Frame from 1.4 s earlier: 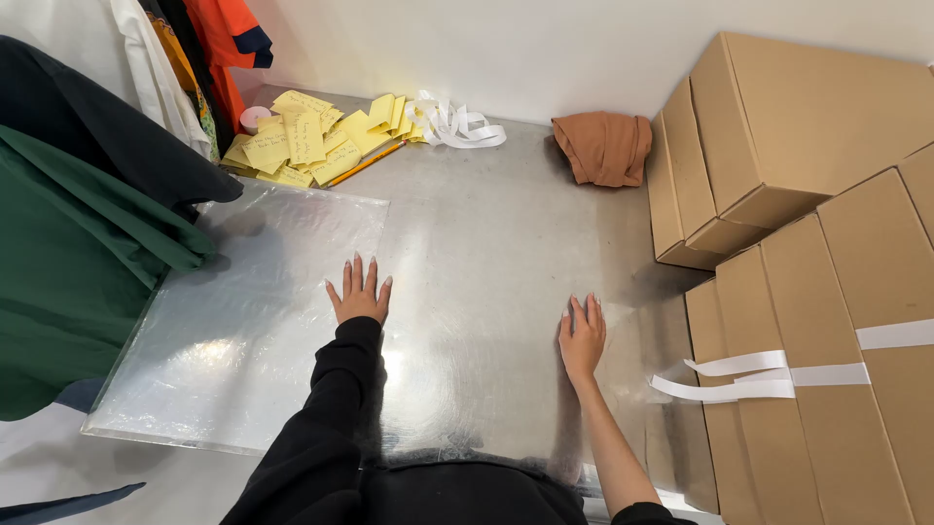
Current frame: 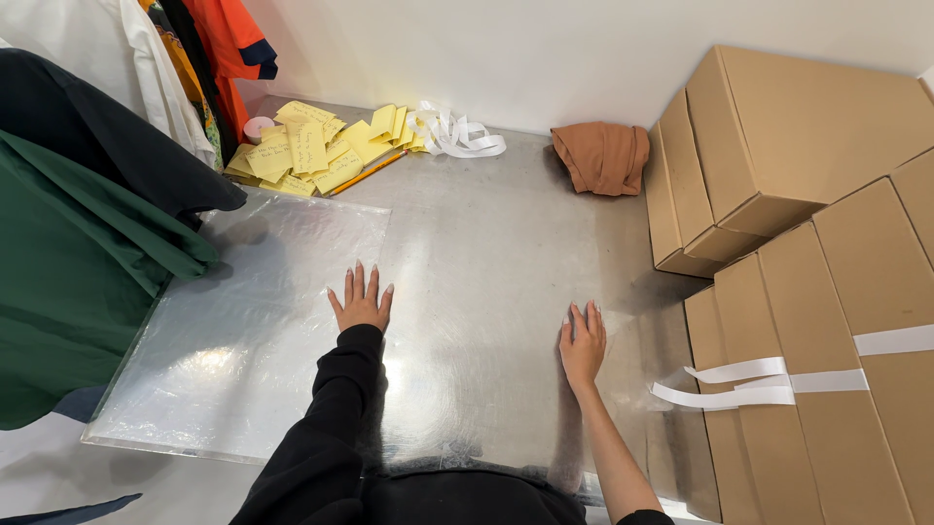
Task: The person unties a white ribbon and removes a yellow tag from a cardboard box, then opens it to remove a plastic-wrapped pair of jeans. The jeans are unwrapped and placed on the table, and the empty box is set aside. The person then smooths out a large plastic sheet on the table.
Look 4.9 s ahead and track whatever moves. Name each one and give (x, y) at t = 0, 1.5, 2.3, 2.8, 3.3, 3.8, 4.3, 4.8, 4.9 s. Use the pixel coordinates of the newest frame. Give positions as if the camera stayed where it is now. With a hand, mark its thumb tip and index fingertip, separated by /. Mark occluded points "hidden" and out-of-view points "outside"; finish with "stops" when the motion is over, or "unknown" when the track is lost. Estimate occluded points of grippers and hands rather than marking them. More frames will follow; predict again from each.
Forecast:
left hand: (394, 284)/(376, 268) (393, 285)/(376, 267) (393, 284)/(376, 267) (392, 283)/(376, 266) (391, 283)/(383, 271) (372, 274)/(372, 275) (470, 269)/(481, 275) outside outside
right hand: (567, 324)/(572, 304) (568, 322)/(571, 304) (568, 322)/(572, 304) (565, 323)/(570, 301) (587, 334)/(593, 318) (572, 405)/(566, 393) (773, 519)/(773, 500) outside outside

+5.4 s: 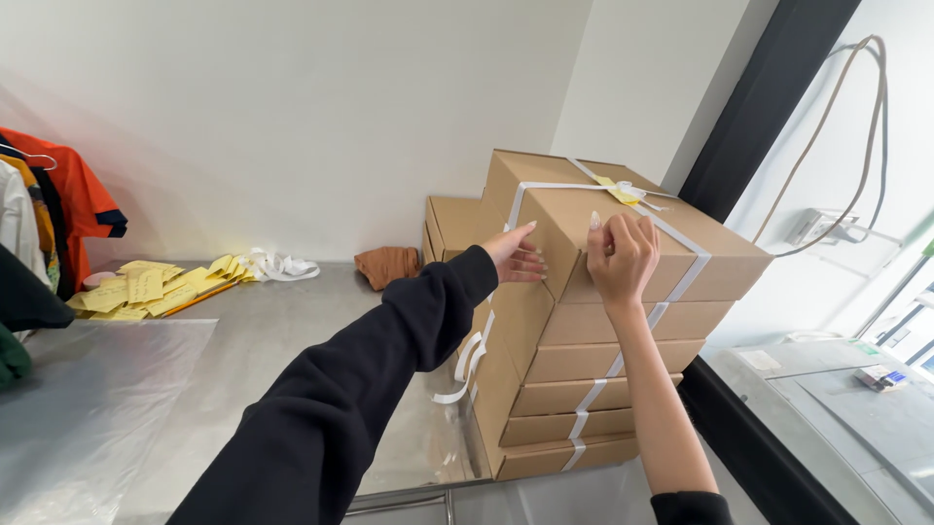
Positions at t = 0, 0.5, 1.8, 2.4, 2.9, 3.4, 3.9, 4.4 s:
cardboard box: (620, 222) (618, 227) (364, 246) (305, 373) (302, 375) (313, 381) (318, 400) (312, 400)
left hand: (536, 224)/(536, 250) (531, 185)/(531, 243) (253, 305)/(278, 312) (219, 377)/(218, 404) (217, 384)/(211, 405) (231, 405)/(227, 427) (225, 417)/(229, 431) (146, 401)/(198, 411)
right hand: (599, 221)/(607, 249) (599, 222)/(603, 252) (385, 304)/(394, 321) (360, 359)/(373, 338) (334, 376)/(342, 355) (342, 379)/(361, 360) (393, 368)/(413, 356) (383, 349)/(383, 364)

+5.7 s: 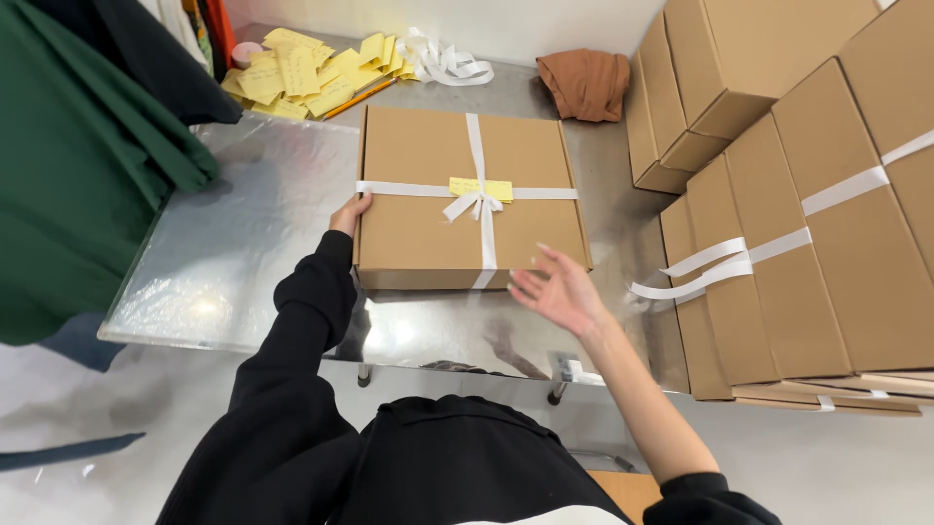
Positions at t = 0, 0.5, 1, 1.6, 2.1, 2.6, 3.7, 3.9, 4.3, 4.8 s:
cardboard box: (470, 195) (465, 174) stops
yellow paper tag: (480, 190) (480, 190) (479, 173) (487, 165) (427, 136) (299, 85) hidden hidden hidden hidden
white ribbon: (480, 201) (480, 201) (480, 201) (480, 201) (480, 201) (480, 201) (469, 188) stops
left hand: (383, 188)/(368, 188) (408, 183)/(380, 159) (429, 187)/(424, 172) (427, 187)/(421, 171) (392, 128)/(403, 137) (303, 91)/(291, 98) (440, 177)/(435, 161) (472, 194)/(462, 179) (467, 198)/(455, 189) (472, 184)/(464, 185)
right hand: (539, 247)/(532, 260) (514, 186)/(519, 173) (507, 170)/(514, 167) (515, 164)/(520, 164) (459, 116)/(464, 117) (409, 114)/(407, 118) (466, 153)/(465, 146) (490, 170)/(495, 157) (476, 189)/(479, 178) (467, 168)/(472, 178)

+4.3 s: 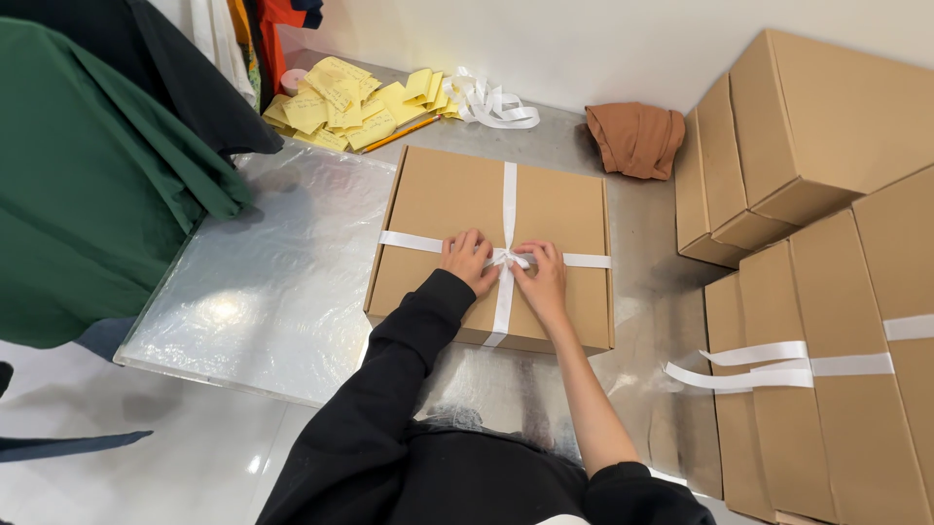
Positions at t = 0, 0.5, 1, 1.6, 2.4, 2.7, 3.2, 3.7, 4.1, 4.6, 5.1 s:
white ribbon: (506, 257) (506, 249) (509, 247) (497, 246) (504, 245) (505, 239) (502, 242) (503, 240) (495, 239) (501, 237) (505, 233)
left hand: (498, 268)/(487, 258) (505, 252)/(497, 253) (503, 248)/(499, 251) (495, 245)/(494, 250) (497, 255)/(495, 256) (497, 246)/(494, 249) (488, 221)/(491, 229) (485, 218)/(487, 228) (478, 217)/(484, 227) (475, 216)/(481, 227) (476, 209)/(481, 224)
right hand: (509, 265)/(514, 253) (503, 244)/(506, 251) (513, 234)/(513, 240) (496, 242)/(500, 244) (507, 224)/(508, 232) (513, 221)/(508, 231) (509, 227)/(509, 231) (509, 226)/(510, 230) (501, 234)/(499, 243) (574, 223)/(569, 224) (495, 246)/(504, 229)

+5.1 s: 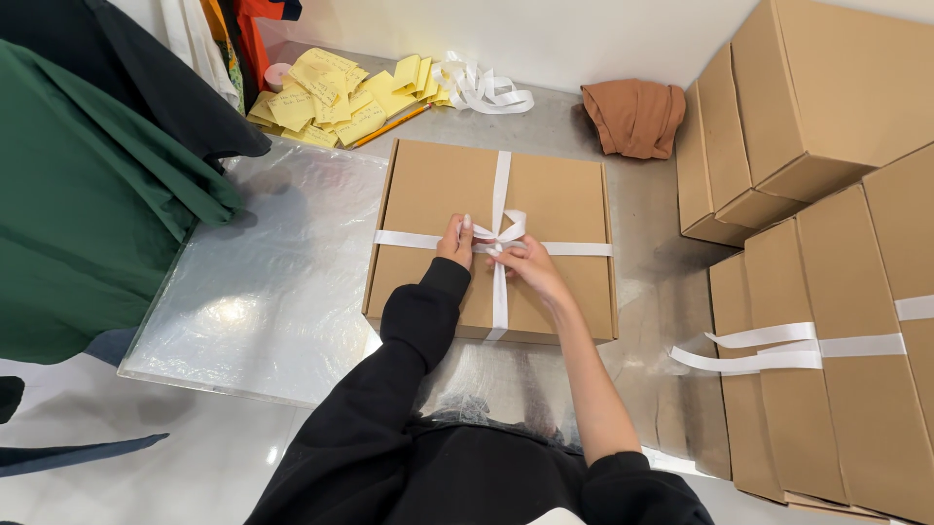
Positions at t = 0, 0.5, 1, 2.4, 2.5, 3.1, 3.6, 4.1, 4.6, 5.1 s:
cardboard box: (493, 239) (493, 239) (493, 239) (493, 239) (493, 239) (491, 248) (495, 251) (507, 234) (510, 226) (491, 223)
white ribbon: (499, 239) (543, 232) (522, 244) (504, 234) (501, 257) (492, 354) (491, 363) (486, 360) (482, 328) (503, 347)
left hand: (467, 217)/(475, 230) (479, 220)/(485, 227) (501, 246)/(490, 230) (389, 193)/(384, 208) (384, 214)/(380, 231) (373, 278)/(375, 325) (389, 273)/(385, 308) (378, 209)/(397, 243) (376, 196)/(397, 237) (359, 195)/(381, 233)
right hand: (489, 255)/(498, 236) (576, 204)/(583, 185) (530, 247)/(533, 223) (626, 225)/(633, 247) (629, 241)/(628, 265) (617, 306)/(609, 322) (621, 296)/(607, 328) (618, 287)/(619, 276) (451, 282)/(489, 250) (540, 329)/(538, 309)

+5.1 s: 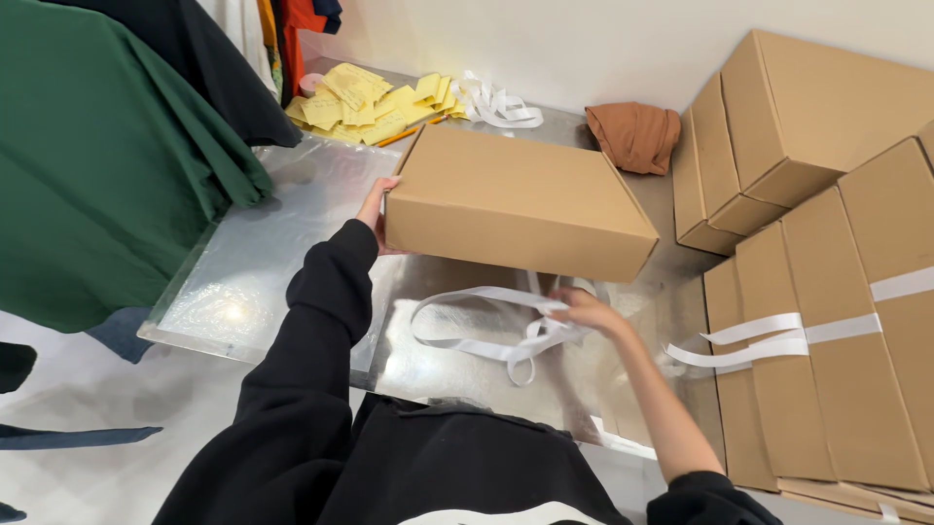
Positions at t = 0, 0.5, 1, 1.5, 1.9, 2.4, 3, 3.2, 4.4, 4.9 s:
cardboard box: (515, 201) (502, 225) stops
white ribbon: (518, 324) (557, 300) (523, 296) (533, 266) (573, 285) (680, 276) (518, 243) (483, 217) (384, 57) (390, 61)
left hand: (399, 172)/(410, 215) (395, 243)/(394, 269) (550, 274)/(546, 261) (518, 222)/(514, 241) (548, 239)/(548, 255) (651, 328)/(661, 358) (519, 216)/(522, 212) (481, 194)/(492, 203) (374, 58)/(360, 75) (390, 79)/(385, 81)
right hand: (552, 316)/(549, 299) (573, 224)/(567, 222) (511, 218)/(505, 214) (568, 234)/(558, 244) (571, 274)/(567, 275) (683, 269)/(682, 284) (535, 271)/(518, 263) (496, 231)/(486, 225) (453, 118)/(448, 112) (453, 115)/(446, 110)

